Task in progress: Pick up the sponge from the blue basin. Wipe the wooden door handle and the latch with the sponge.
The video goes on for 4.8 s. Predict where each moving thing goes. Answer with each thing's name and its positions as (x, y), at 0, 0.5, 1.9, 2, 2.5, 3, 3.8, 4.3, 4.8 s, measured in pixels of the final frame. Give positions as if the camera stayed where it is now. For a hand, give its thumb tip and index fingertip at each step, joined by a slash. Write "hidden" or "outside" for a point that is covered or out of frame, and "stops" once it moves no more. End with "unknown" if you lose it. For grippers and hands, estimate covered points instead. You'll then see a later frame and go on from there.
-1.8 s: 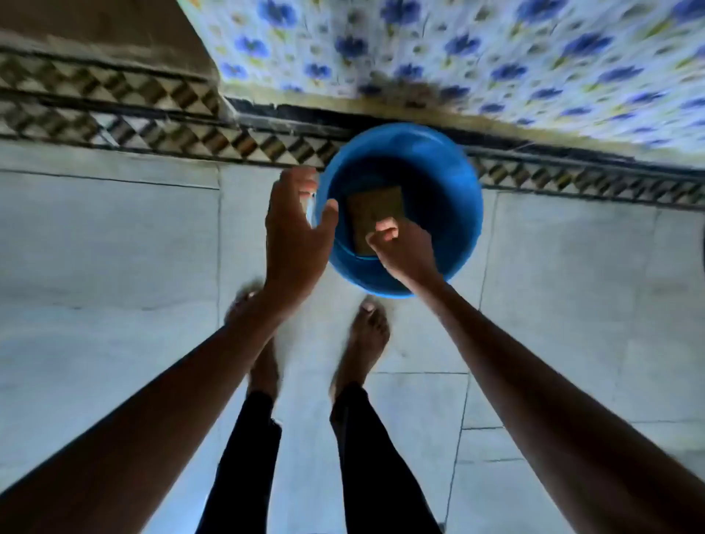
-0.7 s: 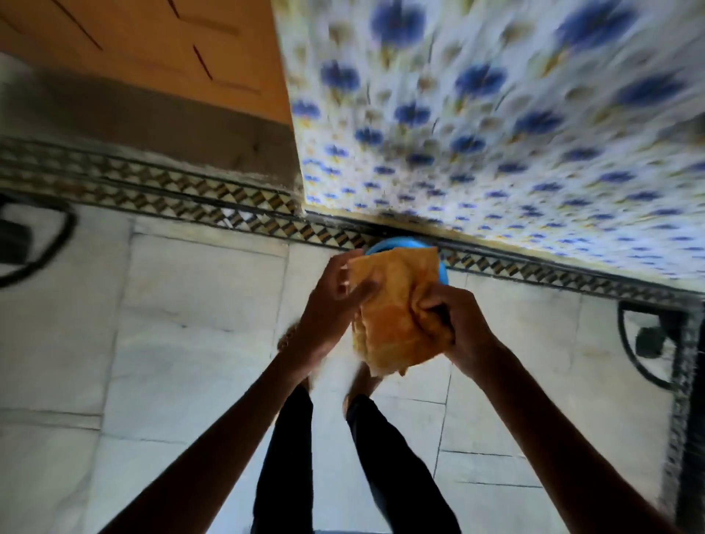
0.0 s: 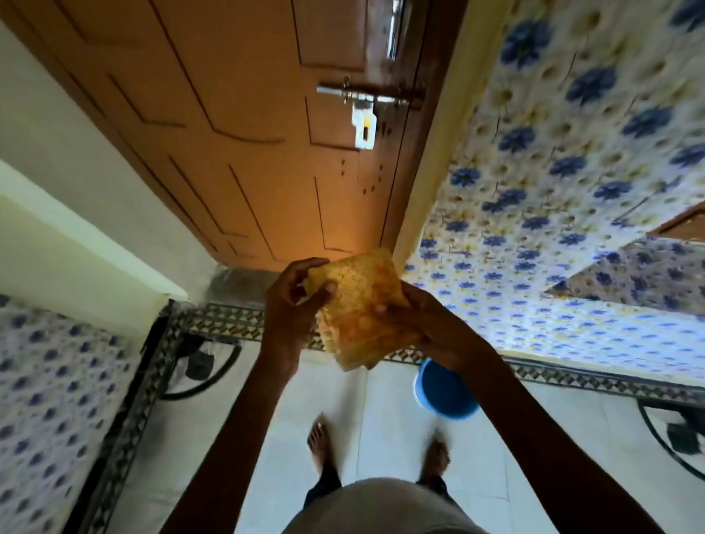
yellow-orange folded sponge cloth: (358, 306) (374, 53) (397, 40) (409, 13) (409, 26) (407, 26) (395, 87) (382, 76) (381, 71)
left hand: (342, 286)/(327, 265) (314, 29)/(312, 4) outside stops
right hand: (377, 313)/(366, 290) (372, 80)/(380, 58) (399, 47)/(410, 34) (414, 17)/(420, 15) (416, 40)/(408, 25) (418, 29)/(407, 18) (403, 98)/(397, 95) (392, 86)/(389, 82) (393, 79)/(383, 71)

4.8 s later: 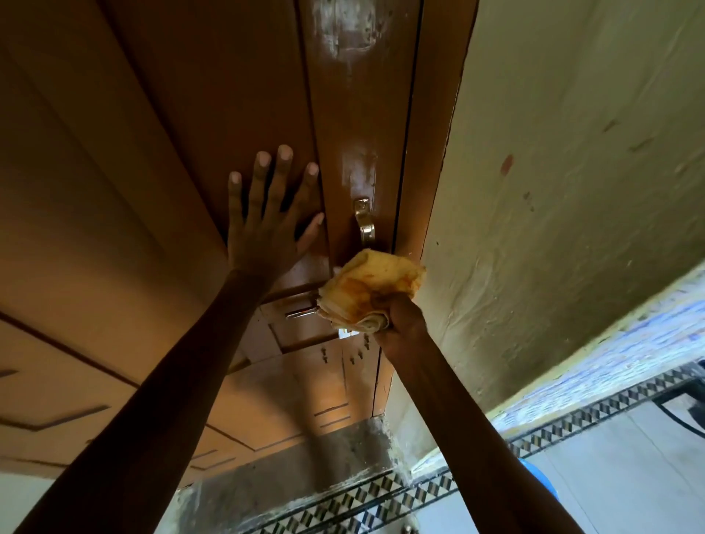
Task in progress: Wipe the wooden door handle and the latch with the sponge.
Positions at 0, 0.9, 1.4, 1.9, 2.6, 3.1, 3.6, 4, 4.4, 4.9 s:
yellow-orange folded sponge cloth: (367, 286) (382, 235) (384, 252) (394, 259) (384, 286) (393, 302) (376, 292) (347, 294) (336, 306) (343, 322)
left hand: (318, 207)/(302, 162) (318, 209)/(305, 165) (319, 208)/(305, 163) (319, 211)/(305, 166) (317, 209)/(302, 162) (293, 322)/(290, 305) (266, 321)/(290, 302) (266, 298)/(279, 274) stops
right hand: (381, 286)/(367, 284) (370, 291)/(362, 273) (367, 285)/(357, 265) (417, 296)/(390, 270) (388, 314)/(371, 294) (401, 311)/(395, 317) (366, 308)/(378, 294) (348, 317)/(341, 293) (337, 338)/(329, 306) (350, 339)/(345, 314)

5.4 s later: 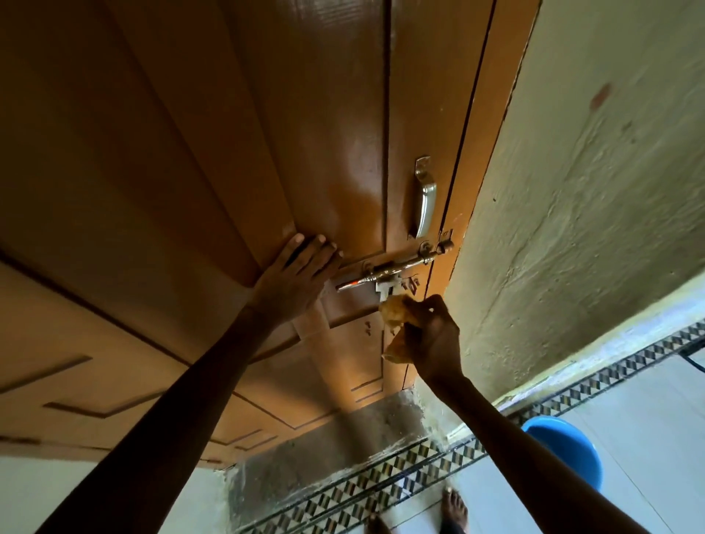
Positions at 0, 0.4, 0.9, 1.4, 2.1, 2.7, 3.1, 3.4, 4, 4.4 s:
yellow-orange folded sponge cloth: (397, 317) (341, 281) (342, 275) (352, 276) (349, 290) (359, 280) (357, 287) (344, 300) (368, 280) (378, 275)
left hand: (326, 275)/(337, 246) (329, 290)/(336, 264) (298, 267)/(312, 227) (309, 267)/(317, 227) (310, 268)/(317, 228) (310, 269)/(318, 228) (310, 268)/(318, 229) (309, 268)/(316, 227) (310, 268)/(316, 226) (310, 271)/(315, 232)
right hand: (408, 318)/(403, 300) (353, 277)/(345, 272) (347, 295)/(344, 266) (357, 300)/(354, 273) (355, 304)/(347, 285) (369, 291)/(362, 276) (373, 289)/(363, 270) (351, 306)/(343, 288) (370, 324)/(357, 305) (353, 299)/(352, 305)

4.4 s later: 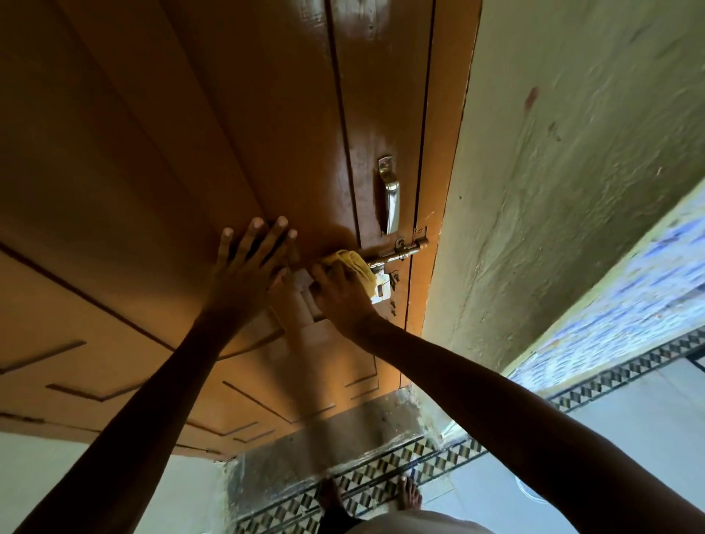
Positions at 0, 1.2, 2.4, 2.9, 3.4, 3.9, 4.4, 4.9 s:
yellow-orange folded sponge cloth: (352, 270) hidden hidden hidden (432, 305) (391, 293) (383, 298) (386, 295)
metal door latch with hasp: (380, 277) hidden hidden hidden (381, 285) (384, 293) stops
left hand: (285, 265)/(287, 228) (325, 281)/(324, 278) (329, 281)/(325, 281) (324, 290)/(326, 272) (319, 287)/(322, 271) (321, 288)/(325, 272) (322, 287)/(326, 276) (324, 281)/(327, 278)

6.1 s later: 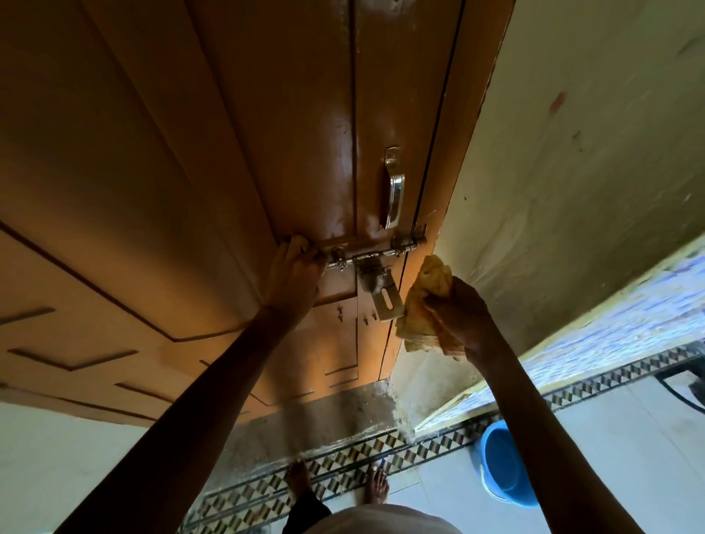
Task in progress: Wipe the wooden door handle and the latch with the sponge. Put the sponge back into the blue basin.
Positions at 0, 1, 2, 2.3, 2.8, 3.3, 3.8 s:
yellow-orange folded sponge cloth: (427, 308) (356, 264) (400, 296) (474, 424) outside (603, 523) (519, 464)
metal door latch with hasp: (380, 286) (388, 254) (367, 274) (367, 274) (367, 274) hidden hidden
left hand: (315, 273)/(319, 263) (311, 277)/(320, 266) (313, 289)/(323, 259) (405, 367)/(401, 367) (635, 533)/(595, 494) (596, 506)/(568, 485) (500, 465)/(489, 456)
right hand: (419, 291)/(423, 290) (367, 296)/(357, 258) (389, 291)/(405, 291) (487, 398)/(476, 418) (667, 533)/(617, 512) (620, 526)/(596, 521) (524, 466)/(522, 462)

